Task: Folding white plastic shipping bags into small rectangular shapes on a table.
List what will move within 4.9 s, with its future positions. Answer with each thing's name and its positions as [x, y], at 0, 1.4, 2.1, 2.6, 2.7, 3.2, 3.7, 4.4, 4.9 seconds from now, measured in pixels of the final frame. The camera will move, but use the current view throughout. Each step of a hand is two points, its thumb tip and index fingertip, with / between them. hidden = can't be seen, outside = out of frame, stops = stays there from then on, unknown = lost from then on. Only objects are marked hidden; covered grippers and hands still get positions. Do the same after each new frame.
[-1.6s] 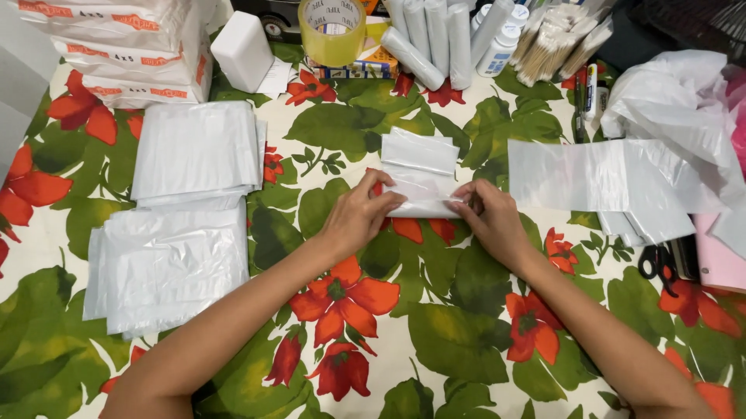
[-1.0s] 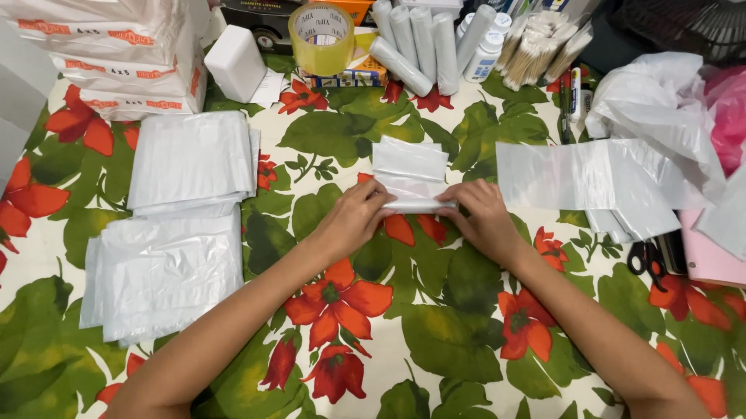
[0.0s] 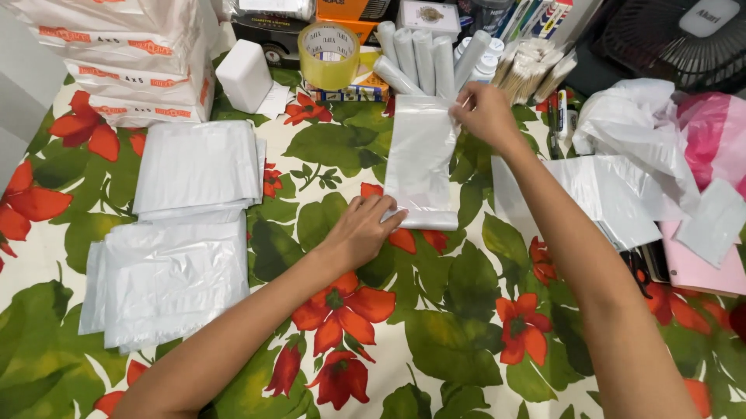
white plastic bag: [422, 166] [420, 178] [422, 183] [423, 190] [423, 194] [428, 195] [423, 196] stops
left hand: [390, 223]/[401, 214] [396, 229]/[407, 217] [398, 229]/[412, 217] [399, 214]/[410, 209] [396, 214]/[409, 211] [387, 227]/[410, 217] [403, 228]/[409, 216] [404, 232]/[408, 215] [398, 222]/[412, 216]
right hand: [455, 111]/[457, 105] [445, 231]/[448, 218] [448, 217]/[455, 205] [452, 221]/[452, 211] [452, 221]/[454, 214] [447, 231]/[450, 221] [450, 226]/[450, 216] stops

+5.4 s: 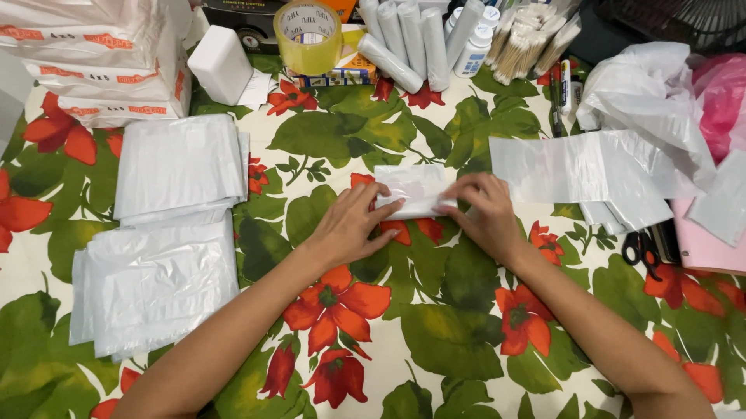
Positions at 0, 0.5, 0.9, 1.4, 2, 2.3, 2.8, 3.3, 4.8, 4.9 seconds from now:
white plastic bag: [411, 194] [417, 202] [417, 201] [419, 204] [412, 205] [408, 206] [409, 209] [413, 213] [421, 229] [427, 226]
left hand: [393, 227]/[400, 207] [388, 212]/[401, 202] [392, 213]/[400, 206] [391, 214]/[403, 203] [393, 221]/[402, 201] [368, 219]/[394, 196] [375, 218]/[394, 206] [378, 218]/[395, 208] [412, 235]/[420, 219] [415, 234]/[423, 220]
right hand: [440, 208]/[448, 195] [445, 209]/[450, 199] [445, 200]/[449, 193] [442, 211]/[444, 202] [437, 209]/[438, 194] [434, 218]/[426, 200] [436, 223]/[423, 200] [436, 232]/[425, 200] [440, 227]/[437, 188] [435, 236]/[429, 211]

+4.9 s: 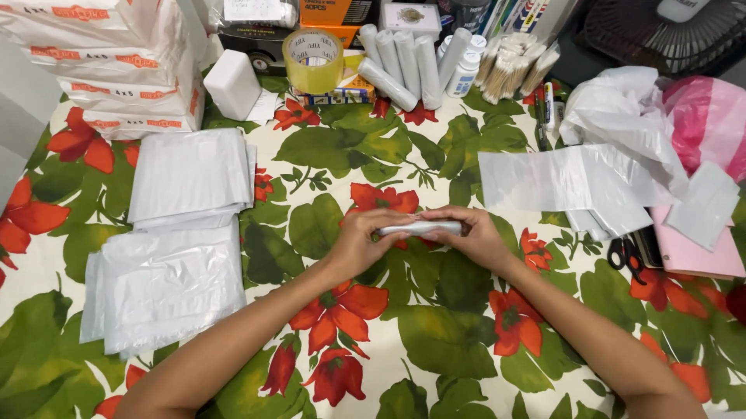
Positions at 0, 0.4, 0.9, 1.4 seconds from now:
white plastic bag: [420, 228] [416, 226] [462, 166] [444, 158]
left hand: [409, 235]/[416, 222] [401, 224]/[404, 210] [392, 225]/[403, 214] [394, 230]/[407, 222]
right hand: [427, 237]/[422, 214] [426, 233]/[423, 214] [474, 164]/[472, 154] [453, 152]/[459, 138]

